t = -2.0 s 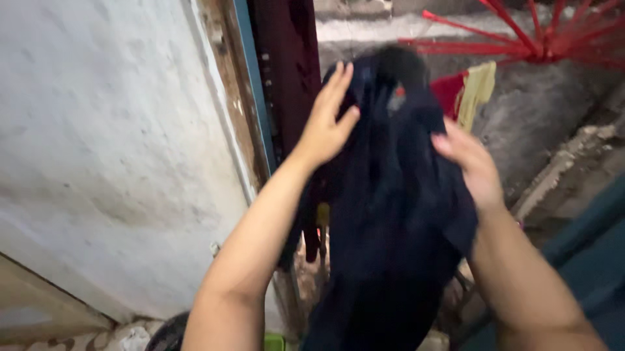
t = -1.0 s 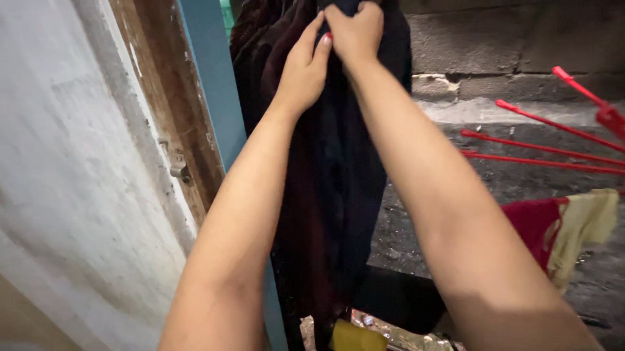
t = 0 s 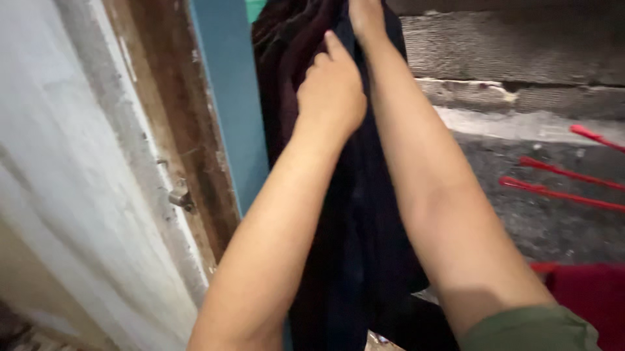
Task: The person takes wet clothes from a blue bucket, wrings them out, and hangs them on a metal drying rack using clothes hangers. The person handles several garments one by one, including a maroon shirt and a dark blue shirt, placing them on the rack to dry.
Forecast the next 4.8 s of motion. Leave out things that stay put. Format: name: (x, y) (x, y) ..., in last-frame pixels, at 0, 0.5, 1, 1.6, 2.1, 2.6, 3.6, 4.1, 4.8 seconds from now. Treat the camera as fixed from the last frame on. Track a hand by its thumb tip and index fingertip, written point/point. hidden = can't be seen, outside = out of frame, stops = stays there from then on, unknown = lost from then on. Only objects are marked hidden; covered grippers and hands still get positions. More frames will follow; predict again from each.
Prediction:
dark blue shirt: (376, 205) (348, 191) (375, 219) outside stops
left hand: (347, 84)/(326, 35) (337, 117)/(330, 79) (368, 250)/(362, 217) outside outside outside outside outside outside
right hand: outside (325, 88)/(326, 74) (338, 228)/(332, 208) outside outside outside outside outside outside

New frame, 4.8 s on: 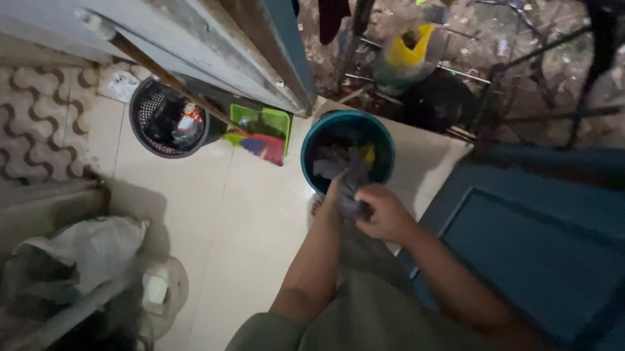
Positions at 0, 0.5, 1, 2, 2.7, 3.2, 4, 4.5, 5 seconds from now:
gray garment: (352, 185) (354, 179) (458, 116) (526, 45) (506, 87) (482, 60) (453, 35) (475, 81) (495, 91)
left hand: (340, 157)/(365, 162) (338, 135)/(369, 148) (395, 81)/(437, 93) (512, 34)/(555, 17) (466, 73)/(512, 72) (509, 58)/(482, 61) (471, 50)/(452, 23) (475, 89)/(451, 68) (471, 111)/(469, 88)
right hand: (358, 220)/(359, 202) (363, 218)/(366, 197) (539, 150)/(567, 99) (579, 49)/(573, 10) (598, 29)/(568, 11) (506, 9)/(495, 7) outside (516, 44)/(505, 42) (568, 65)/(622, 23)

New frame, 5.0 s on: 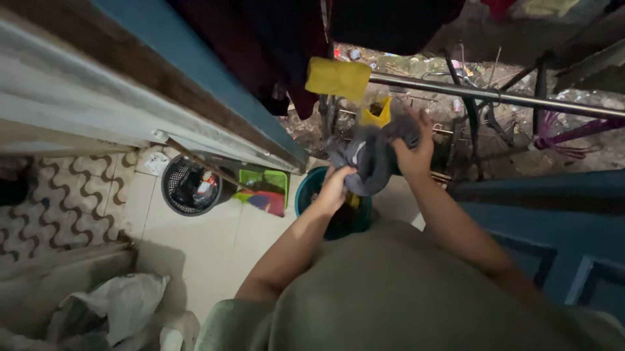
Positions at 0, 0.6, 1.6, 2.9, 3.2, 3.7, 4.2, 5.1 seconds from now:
gray garment: (374, 156) (370, 162) (369, 156) (379, 128) (374, 132) (402, 150) (419, 173) (437, 116)
left hand: (352, 171)/(352, 156) (334, 182)/(330, 168) (367, 171)/(381, 146) (403, 124)/(392, 113) (393, 137)/(384, 120) (367, 144)/(356, 116) (367, 171)/(373, 156) (419, 146)/(415, 122)
right hand: (393, 138)/(413, 113) (402, 146)/(423, 111) (378, 125)/(384, 97) (385, 90)/(387, 76) (390, 139)/(404, 105) (456, 161)/(454, 141) (476, 200)/(485, 158) (450, 57)/(458, 28)

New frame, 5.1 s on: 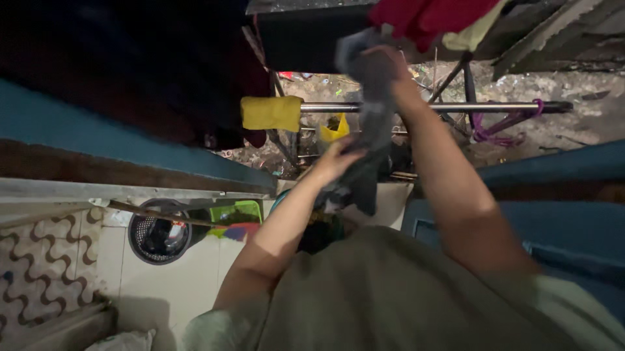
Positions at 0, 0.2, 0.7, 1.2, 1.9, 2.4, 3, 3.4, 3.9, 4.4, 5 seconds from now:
gray garment: (371, 127) (350, 135) (347, 128) (370, 122) (340, 79) (383, 45) outside outside outside outside outside
left hand: (363, 156)/(357, 134) (349, 127)/(335, 116) (354, 112)/(350, 108) (363, 99)/(365, 107) (344, 66)/(337, 41) (363, 65)/outside outside outside outside outside outside
right hand: (367, 77)/(367, 53) (350, 82)/(365, 60) (367, 122)/(364, 124) (389, 101)/(384, 103) (370, 65)/(367, 58) (374, 13)/outside outside outside outside outside outside

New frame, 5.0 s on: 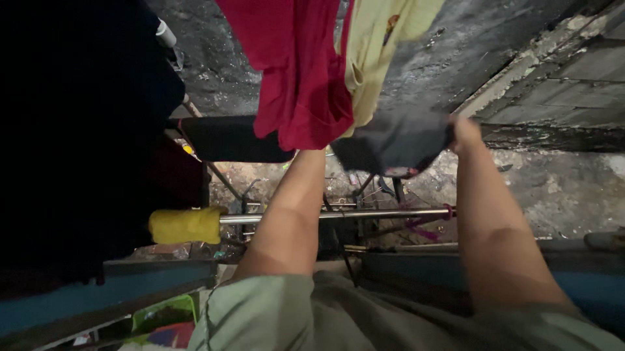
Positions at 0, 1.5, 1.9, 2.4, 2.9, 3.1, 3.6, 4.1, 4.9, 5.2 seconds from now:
small dark navy garment: hidden outside outside (266, 333) (269, 296) (275, 296) (233, 338) (252, 328) (242, 334) (257, 344)
left hand: (335, 97)/(322, 82) outside outside outside/(227, 350) outside outside outside outside/(211, 347) outside outside
right hand: (440, 120)/(437, 121) outside outside outside/(237, 335) (262, 301)/(263, 295) (269, 309)/(270, 308) (231, 338)/(228, 330) (238, 329)/(237, 319) (244, 341)/(242, 321) outside/(260, 338)

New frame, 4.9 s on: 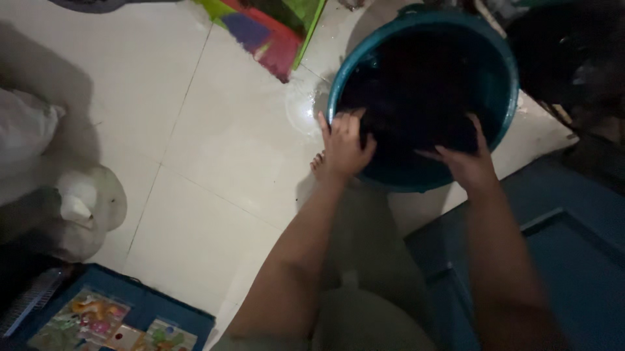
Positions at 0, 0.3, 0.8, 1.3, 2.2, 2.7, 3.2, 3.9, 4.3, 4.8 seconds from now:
small dark navy garment: (420, 122) (428, 155) (426, 182) (457, 241) (437, 233) (444, 248) (542, 221) (603, 304) outside (482, 170)
left hand: (370, 136)/(361, 112) (396, 148)/(375, 143) (378, 179)/(360, 178) (389, 190)/(380, 185) (453, 255)/(466, 230) (454, 185)/(492, 178) (530, 226)/(545, 227) (549, 291)/outside (616, 297)/(584, 207) (498, 205)/(479, 176)
right hand: (440, 149)/(456, 112) (437, 201)/(458, 163) (466, 232)/(465, 225) (509, 327)/(524, 327) (474, 263)/(499, 226) (458, 295)/(494, 245) outside outside outside (502, 154)/(530, 131)

